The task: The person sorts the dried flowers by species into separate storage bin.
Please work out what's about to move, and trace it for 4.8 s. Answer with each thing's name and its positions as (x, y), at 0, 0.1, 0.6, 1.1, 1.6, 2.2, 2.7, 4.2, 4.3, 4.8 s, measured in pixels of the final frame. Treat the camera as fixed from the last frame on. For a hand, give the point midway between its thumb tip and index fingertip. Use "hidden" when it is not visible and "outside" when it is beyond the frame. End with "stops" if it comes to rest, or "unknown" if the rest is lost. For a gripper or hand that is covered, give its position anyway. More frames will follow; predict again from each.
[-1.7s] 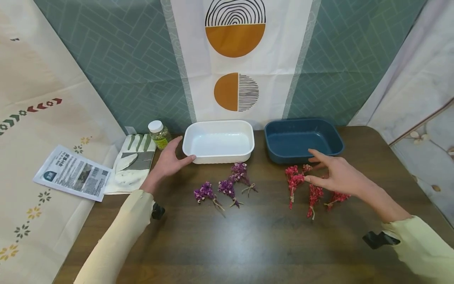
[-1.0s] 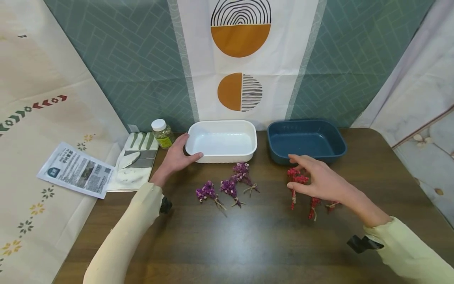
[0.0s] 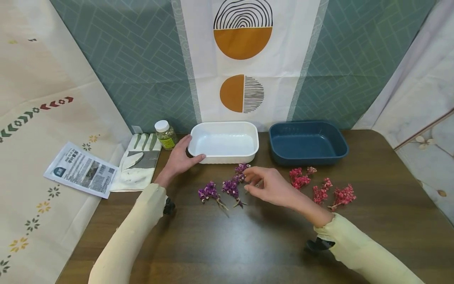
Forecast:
purple dried flower bunch: (211, 194) (211, 194) (211, 194) (211, 194) (209, 194) (208, 196) (205, 196) (215, 166) (216, 164) (215, 152)
right hand: (242, 182) (238, 183) (220, 191) (212, 194) (210, 197) (210, 197) (209, 197) (220, 168) (220, 165) (219, 154)

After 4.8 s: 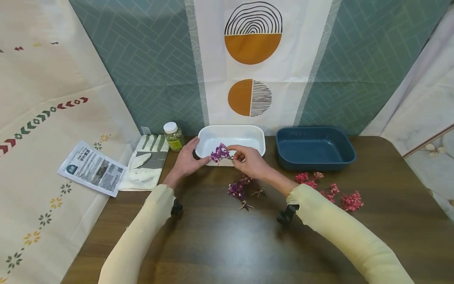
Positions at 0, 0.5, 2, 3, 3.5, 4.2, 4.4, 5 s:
right hand: (227, 156) (226, 146) (224, 151) (227, 142) (234, 160) (242, 189) (242, 193) (239, 193)

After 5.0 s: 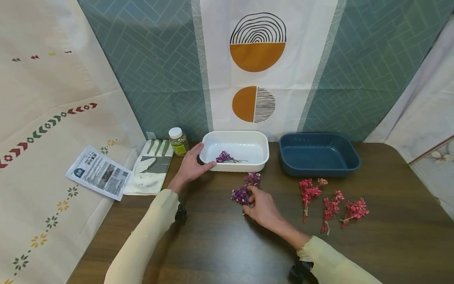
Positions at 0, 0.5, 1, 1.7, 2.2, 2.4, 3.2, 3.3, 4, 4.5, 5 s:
purple dried flower bunch: (241, 197) (239, 197) (239, 198) (237, 199) (236, 194) (237, 193) (240, 171) (240, 169) (239, 156) (237, 149) (234, 148)
right hand: (243, 198) (242, 199) (241, 199) (240, 199) (239, 195) (240, 192) (242, 173) (243, 170) (242, 157) (240, 149) (238, 148)

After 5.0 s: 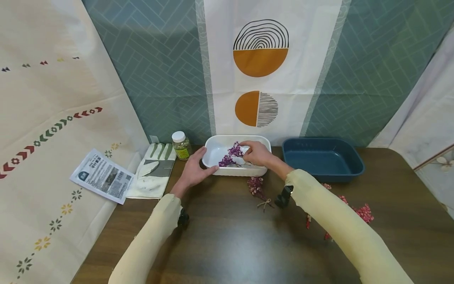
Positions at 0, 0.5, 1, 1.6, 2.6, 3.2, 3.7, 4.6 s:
right hand: (240, 151) (240, 152) (241, 153) (240, 154) (249, 153) (263, 179) (263, 192) (259, 192)

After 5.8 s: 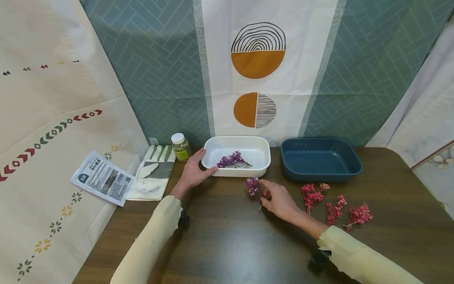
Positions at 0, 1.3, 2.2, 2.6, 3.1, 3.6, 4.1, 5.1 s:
purple dried flower bunch with pale blossoms: (254, 189) (246, 154) (243, 148) (243, 148) (243, 152) stops
right hand: (258, 191) (250, 157) (246, 149) (247, 150) (247, 154) (248, 155) (247, 150) (257, 155)

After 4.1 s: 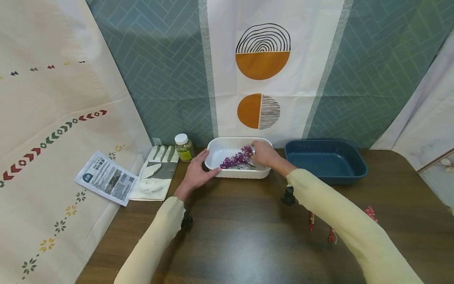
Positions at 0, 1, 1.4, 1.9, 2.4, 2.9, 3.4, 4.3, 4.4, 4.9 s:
left hand: (212, 160) (212, 160) (212, 160) (212, 159) (212, 160) (207, 157) (216, 163) (265, 204) (269, 207) (283, 212)
right hand: (250, 151) (261, 156) (274, 159) (286, 161) (297, 163) (318, 162) (341, 163) (367, 169) (366, 168) (359, 164)

